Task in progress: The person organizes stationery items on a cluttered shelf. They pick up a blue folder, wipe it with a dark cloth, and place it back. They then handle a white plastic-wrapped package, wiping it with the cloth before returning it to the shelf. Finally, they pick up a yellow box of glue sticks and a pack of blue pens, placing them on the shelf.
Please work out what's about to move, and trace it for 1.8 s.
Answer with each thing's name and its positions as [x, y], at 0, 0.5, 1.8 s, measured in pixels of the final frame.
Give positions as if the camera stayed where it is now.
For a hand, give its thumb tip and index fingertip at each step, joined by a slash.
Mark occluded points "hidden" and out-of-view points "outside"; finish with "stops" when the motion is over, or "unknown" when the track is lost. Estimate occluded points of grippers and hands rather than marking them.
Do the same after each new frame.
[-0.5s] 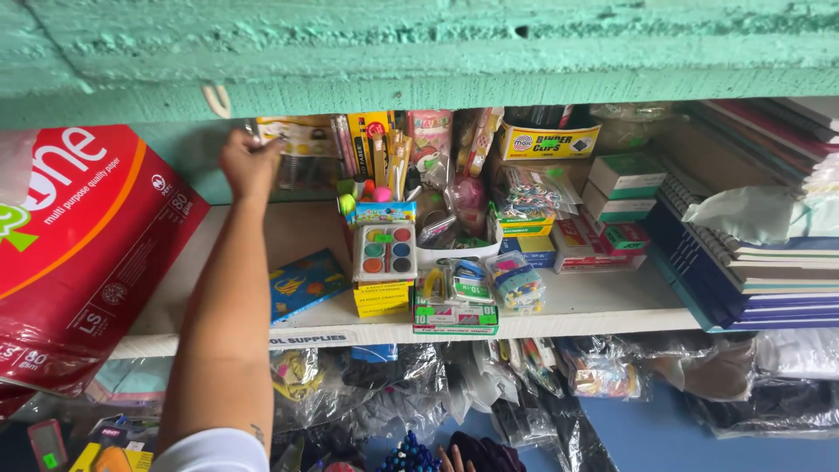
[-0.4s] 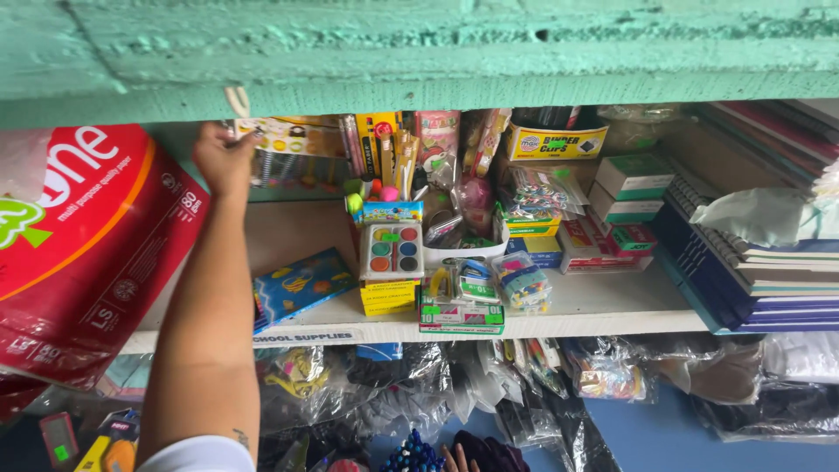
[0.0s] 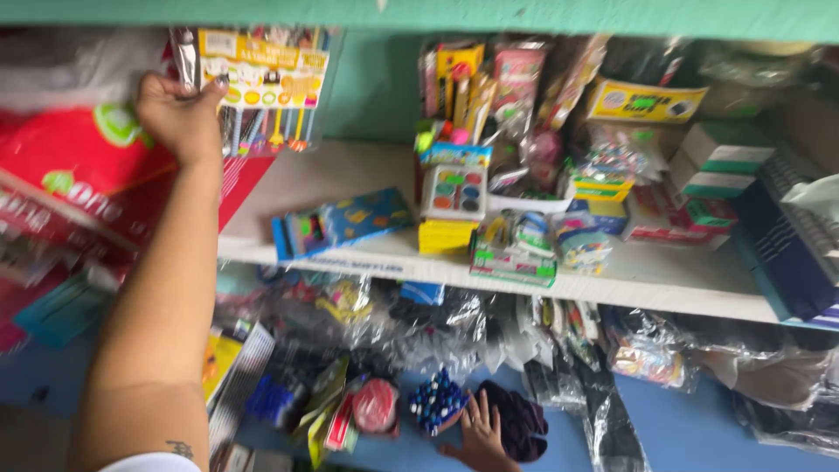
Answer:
clear pack of pencils with novelty erasers: [260, 89] [259, 171] [391, 321]
left hand: [222, 82]/[185, 88] [196, 178]/[151, 187] [343, 337]/[330, 328]
right hand: [441, 453]/[461, 401] [446, 451]/[463, 394] [432, 328]/[433, 318]

